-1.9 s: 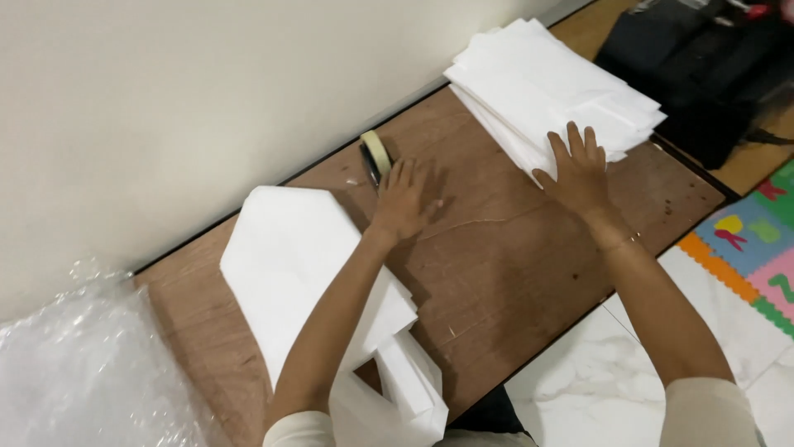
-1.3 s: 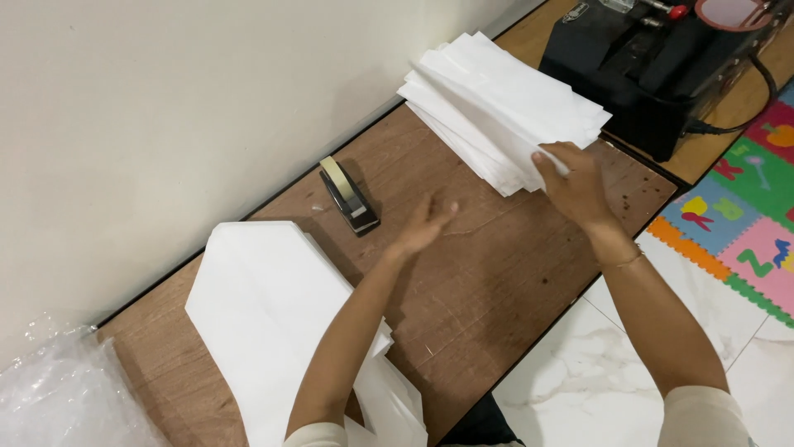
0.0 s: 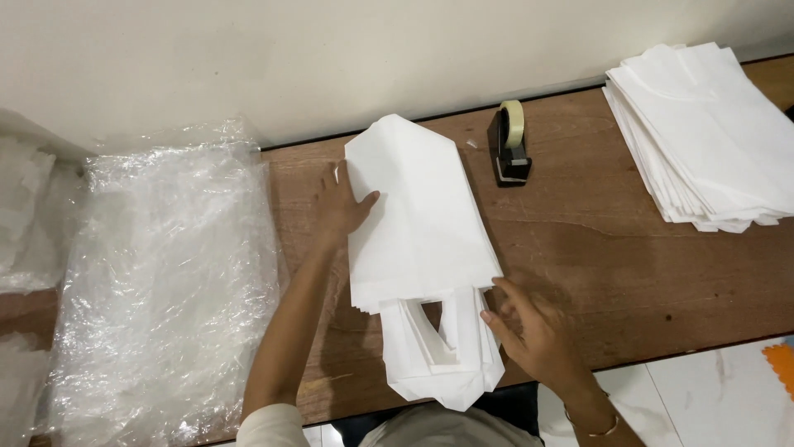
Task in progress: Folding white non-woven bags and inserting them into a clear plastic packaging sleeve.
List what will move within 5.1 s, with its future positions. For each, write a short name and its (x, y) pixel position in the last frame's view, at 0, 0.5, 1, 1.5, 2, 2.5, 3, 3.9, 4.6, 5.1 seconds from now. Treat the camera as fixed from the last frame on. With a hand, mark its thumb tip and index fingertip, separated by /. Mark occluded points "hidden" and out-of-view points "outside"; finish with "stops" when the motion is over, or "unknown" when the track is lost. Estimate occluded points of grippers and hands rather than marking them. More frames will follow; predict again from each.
white non-woven bag: (710, 130) (710, 130) (710, 130) (710, 130) (731, 142) outside (533, 113) (414, 221) (410, 216) (423, 206)
stack of white non-woven bags with handles: (422, 258) (422, 258) (422, 258) (422, 258) (422, 258) (422, 258) (422, 258) (422, 258) (416, 250) (427, 241)
left hand: (377, 192)/(341, 163) (443, 193)/(421, 166) (613, 201)/(615, 162) (636, 235)/(649, 197) (629, 228)/(650, 188) (722, 151)/(760, 112) (496, 48)/(482, 18) (370, 201)/(340, 182) (349, 176)/(342, 182) (369, 184)/(346, 179)
right hand: (482, 321)/(488, 283) (445, 308)/(432, 282) (680, 217)/(709, 185) (699, 225)/(722, 190) (739, 230)/(732, 227) outside (758, 218)/(640, 172) (479, 355)/(467, 323) (459, 201)/(465, 178) (492, 174)/(532, 163)

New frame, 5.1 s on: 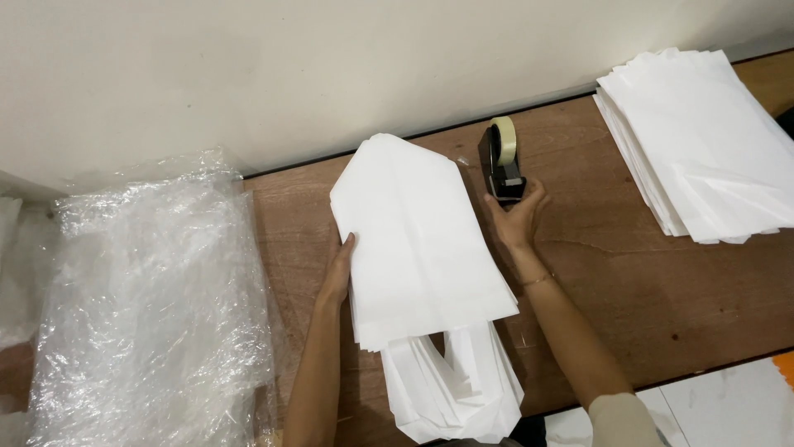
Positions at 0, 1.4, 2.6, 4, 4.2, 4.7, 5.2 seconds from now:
white non-woven bag: (419, 242) (468, 217) (479, 197) stops
stack of white non-woven bags with handles: (426, 279) (472, 249) (486, 238) stops
black tape dispenser: (502, 160) (525, 143) (525, 143) (525, 143) (525, 143) (525, 143) hidden
clear plastic sleeve: hidden hidden (127, 360) (184, 320) (198, 318) (194, 300) (109, 338)
left hand: (361, 224)/(335, 214) (418, 192)/(390, 182) (235, 396)/(212, 370) (173, 348)/(170, 353) (204, 340)/(207, 344) (70, 321)/(87, 313) outside
right hand: (488, 195)/(528, 182) (518, 186)/(511, 173) (230, 395)/(227, 341) (317, 356)/(335, 313) (307, 387)/(304, 380) (305, 337)/(258, 327) (251, 377)/(233, 392)

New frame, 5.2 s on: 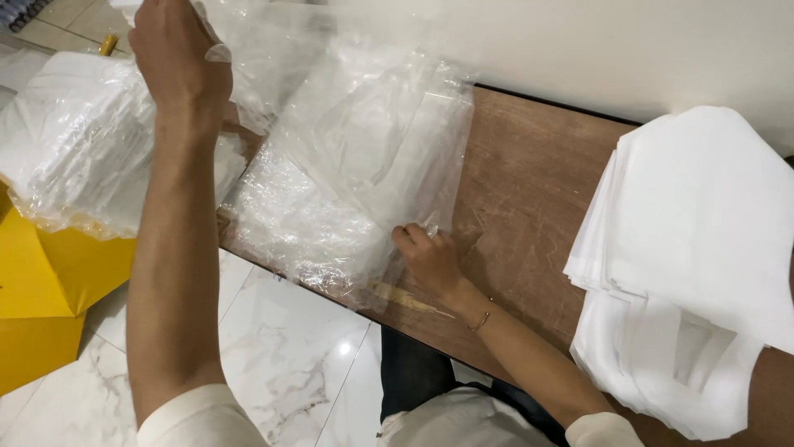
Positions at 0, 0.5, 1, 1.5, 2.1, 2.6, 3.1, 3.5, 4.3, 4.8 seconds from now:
clear plastic sleeve: (360, 137) (376, 171) (383, 159) (381, 156) (379, 154) (379, 158) (378, 161) (360, 148) (369, 111) (512, 188)
left hand: (174, 64)/(194, 35) (290, 158)/(251, 136) (375, 220)/(378, 210) (359, 222)/(364, 223) (357, 225)/(356, 220) (357, 217)/(364, 207) (345, 201)/(345, 191) (277, 118)/(292, 99) (401, 155)/(415, 143) (539, 301)/(552, 301)
right hand: (417, 234)/(401, 235) (410, 217)/(407, 207) (412, 222)/(404, 212) (417, 206)/(412, 221) (397, 218)/(398, 219) (376, 236)/(379, 209) (365, 234)/(365, 232) (360, 313)/(340, 286) (403, 168)/(405, 147) (555, 277)/(624, 229)

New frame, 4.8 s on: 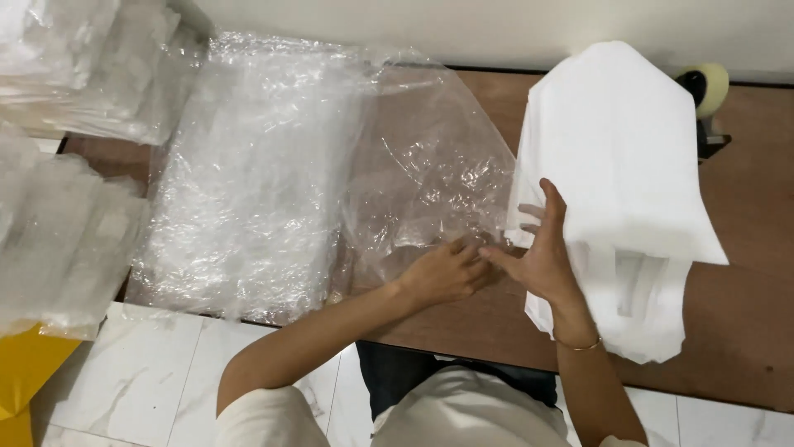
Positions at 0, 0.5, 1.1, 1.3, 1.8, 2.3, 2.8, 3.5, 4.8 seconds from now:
clear plastic sleeve: (428, 168) (434, 179) (421, 190) (422, 191) (419, 195) (424, 196) (424, 200) (425, 202) (410, 203)
left hand: (481, 274)/(494, 271) (412, 242)/(412, 224) (362, 226)/(384, 194) (366, 237)/(393, 219) (434, 333)/(442, 310) (447, 307)/(443, 299) (460, 321)/(455, 299) (414, 310)/(416, 304) (369, 297)/(380, 299)
right hand: (491, 247)/(543, 184) (535, 212)/(531, 202) (487, 303)/(479, 302) (479, 310)/(479, 317) (458, 306)/(448, 296) (461, 299)/(470, 312) (467, 311)/(466, 305) (479, 298)/(479, 299) (404, 277)/(397, 277)

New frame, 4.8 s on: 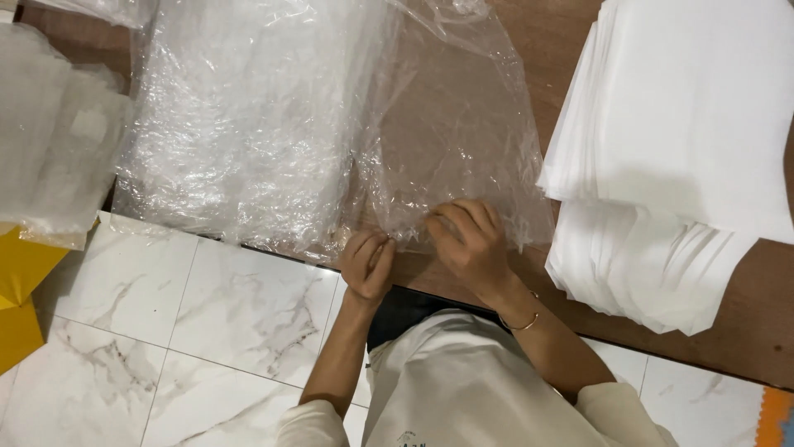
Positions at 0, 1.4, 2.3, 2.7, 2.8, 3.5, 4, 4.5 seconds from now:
clear plastic sleeve: (447, 130) (450, 124) (461, 127) (468, 123) (471, 122) (478, 127) (469, 155) (481, 162)
left hand: (386, 235)/(398, 239) (400, 233)/(406, 219) (482, 238)/(482, 239) (490, 235)/(488, 238) (491, 236)/(490, 239) (437, 211)/(443, 209) (479, 235)/(488, 225) (515, 335)/(517, 330)
right hand: (428, 217)/(421, 218) (428, 222)/(420, 211) (492, 264)/(499, 244) (500, 259)/(504, 234) (506, 255)/(505, 231) (537, 227)/(533, 235) (451, 232)/(441, 218) (509, 64)/(483, 37)

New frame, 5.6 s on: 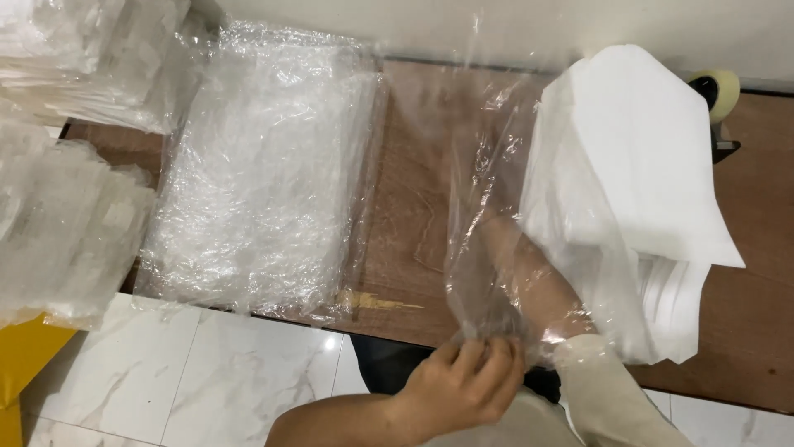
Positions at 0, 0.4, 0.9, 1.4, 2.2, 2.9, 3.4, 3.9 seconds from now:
white non-woven bag: (641, 159) (641, 159) (641, 159) (641, 159) (641, 159) (666, 164) (662, 164) (657, 146)
clear plastic sleeve: (509, 199) (456, 180) (428, 183) (438, 176) (458, 176) stops
left hand: (506, 348)/(510, 346) (509, 323)/(500, 328) (424, 256)/(433, 247) (392, 270)/(409, 258) (453, 286)/(451, 278) (618, 242)/(599, 201) (566, 252)/(598, 212) (592, 217)/(601, 206)
right hand: (432, 114)/(459, 59) (388, 43)/outside (382, 159)/(405, 125) (454, 147)/(481, 132) (586, 333)/(558, 304) (733, 228)/(745, 219) (760, 218)/(757, 209) (739, 225)/(735, 219)

